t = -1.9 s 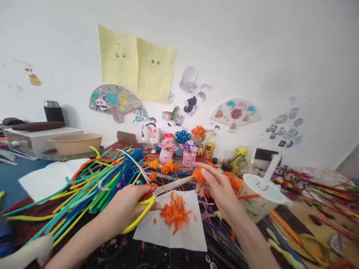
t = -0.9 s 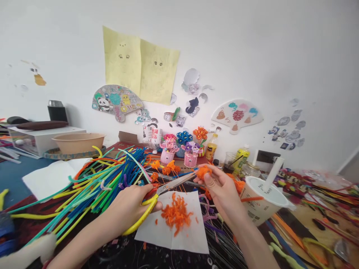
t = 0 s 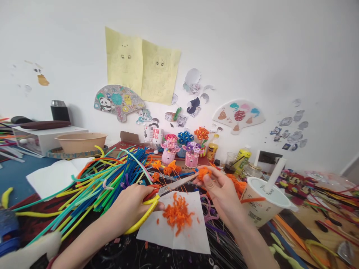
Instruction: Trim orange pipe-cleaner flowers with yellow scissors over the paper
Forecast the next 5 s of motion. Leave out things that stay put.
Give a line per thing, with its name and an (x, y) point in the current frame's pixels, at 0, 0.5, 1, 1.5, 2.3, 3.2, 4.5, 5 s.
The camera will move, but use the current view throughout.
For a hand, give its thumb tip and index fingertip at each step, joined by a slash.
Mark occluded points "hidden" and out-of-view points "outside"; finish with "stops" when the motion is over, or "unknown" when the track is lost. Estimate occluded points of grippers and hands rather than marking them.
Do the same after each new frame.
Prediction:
left hand: (160, 204)/(147, 210) (160, 198)/(152, 200) (166, 205)/(153, 207) (165, 202)/(150, 203) (164, 204)/(151, 205) (163, 205)/(150, 208) (160, 196)/(151, 201) (165, 201)/(153, 202)
right hand: (204, 175)/(201, 170) (206, 172)/(203, 168) (204, 173)/(201, 168) (204, 174)/(201, 168) (204, 175)/(201, 168) (205, 174)/(202, 167) (205, 170)/(202, 173) (205, 170)/(202, 181)

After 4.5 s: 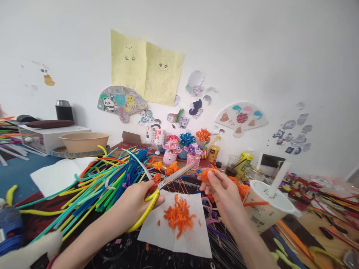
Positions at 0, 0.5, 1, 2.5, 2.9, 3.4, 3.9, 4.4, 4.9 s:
yellow and red handled scissors: (162, 185) (166, 192) (166, 192) (161, 185) (160, 194) (159, 191) (159, 190) (155, 184) (151, 199)
orange pipe-cleaner flower: (206, 176) (208, 180) (208, 178) (207, 177) (217, 176) (220, 176) (221, 176) (222, 174) (214, 171)
left hand: (162, 197)/(153, 202) (167, 202)/(154, 203) (167, 203)/(154, 203) (160, 200)/(150, 196) (154, 209)/(152, 190) (145, 188)/(153, 182) (148, 187)/(147, 189) (140, 188)/(141, 186) (141, 207)/(140, 200)
right hand: (208, 172)/(204, 174) (207, 172)/(204, 183) (208, 170)/(203, 184) (209, 171)/(204, 180) (219, 169)/(211, 169) (223, 168)/(216, 167) (225, 169)/(220, 166) (225, 170)/(220, 167) (220, 170)/(209, 164)

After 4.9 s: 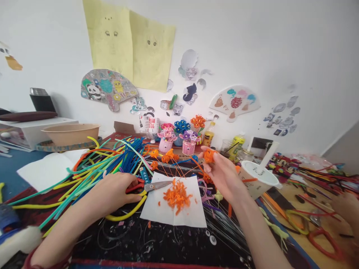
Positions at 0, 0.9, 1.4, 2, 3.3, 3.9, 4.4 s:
yellow and red handled scissors: (149, 187) (126, 190) stops
orange pipe-cleaner flower: (209, 157) (179, 179) (181, 165) (180, 163) (168, 154) stops
left hand: (139, 194)/(137, 189) (168, 183)/(163, 190) (175, 173)/(172, 179) (179, 174)/(184, 180) (154, 150)/(170, 161) (157, 174)/(160, 173) (161, 175)/(164, 174)
right hand: (215, 155)/(203, 150) (176, 187)/(175, 172) (180, 176)/(176, 164) (179, 167)/(178, 170) (192, 142)/(180, 144) (198, 162)/(195, 159) (203, 172)/(200, 166)

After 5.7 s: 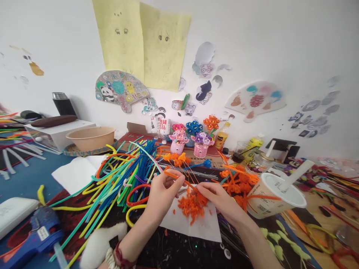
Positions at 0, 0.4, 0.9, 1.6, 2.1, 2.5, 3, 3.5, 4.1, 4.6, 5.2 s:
orange pipe-cleaner flower with long tail: (197, 193) (217, 186) (207, 189) (206, 190) (206, 190) (197, 191) (193, 198) (192, 204) (191, 200) (193, 208) (189, 198)
left hand: (186, 177)/(183, 180) (181, 173)/(179, 178) (194, 187)/(192, 187) (187, 185)/(191, 193) (192, 189)/(192, 191) (186, 177)/(186, 180) (181, 171)/(178, 183) (183, 174)/(180, 187) (170, 165)/(170, 181) (180, 171)/(175, 190) (165, 161)/(168, 176)
right hand: (196, 185)/(195, 197) (212, 175)/(213, 187) (203, 176)/(203, 190) (204, 176)/(201, 189) (202, 177)/(201, 188) (194, 184)/(189, 185) (190, 201)/(186, 194) (191, 214)/(183, 203) (189, 206)/(182, 196) (197, 221)/(186, 208) (188, 198)/(180, 195)

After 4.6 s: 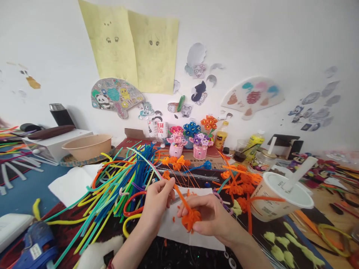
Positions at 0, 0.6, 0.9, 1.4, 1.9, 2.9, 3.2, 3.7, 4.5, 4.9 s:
yellow and red handled scissors: (142, 211) (142, 211) (142, 211) (142, 211) (142, 211) (142, 211) (142, 211) (142, 211) (165, 203) (163, 204)
orange pipe-cleaner flower with long tail: (191, 217) (186, 206) (188, 211) (195, 218) (193, 194) (189, 198) (188, 196) (186, 198) (200, 183) (207, 178)
left hand: (177, 177)/(172, 197) (160, 167)/(164, 183) (170, 173)/(164, 192) (183, 183)/(175, 205) (170, 181)/(167, 187) (182, 191)/(183, 189) (179, 192)/(184, 187) (177, 195)/(186, 195) (159, 198)/(159, 197) (145, 213)/(156, 196)
right hand: (194, 233)/(183, 217) (185, 206)/(177, 202) (188, 218)/(177, 212) (206, 230)/(187, 222) (192, 200)/(186, 190) (186, 207)/(186, 195) (185, 205)/(186, 194) (184, 206)/(182, 196) (197, 187)/(197, 179) (203, 182)/(201, 176)

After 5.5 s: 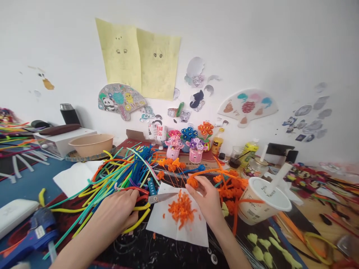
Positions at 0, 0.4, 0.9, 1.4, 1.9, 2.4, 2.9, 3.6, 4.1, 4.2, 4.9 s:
yellow and red handled scissors: (152, 199) (151, 180) (172, 186) (172, 190) (171, 190) (171, 192) (171, 191) (169, 186) (172, 190) stops
left hand: (131, 209)/(135, 207) (145, 196)/(140, 187) (168, 205)/(166, 193) (172, 212)/(166, 199) (169, 203)/(168, 200) (167, 205)/(166, 204) (166, 203)/(166, 200) (167, 201)/(164, 202) (169, 213)/(168, 201) (170, 207)/(168, 202) (170, 205)/(169, 206)

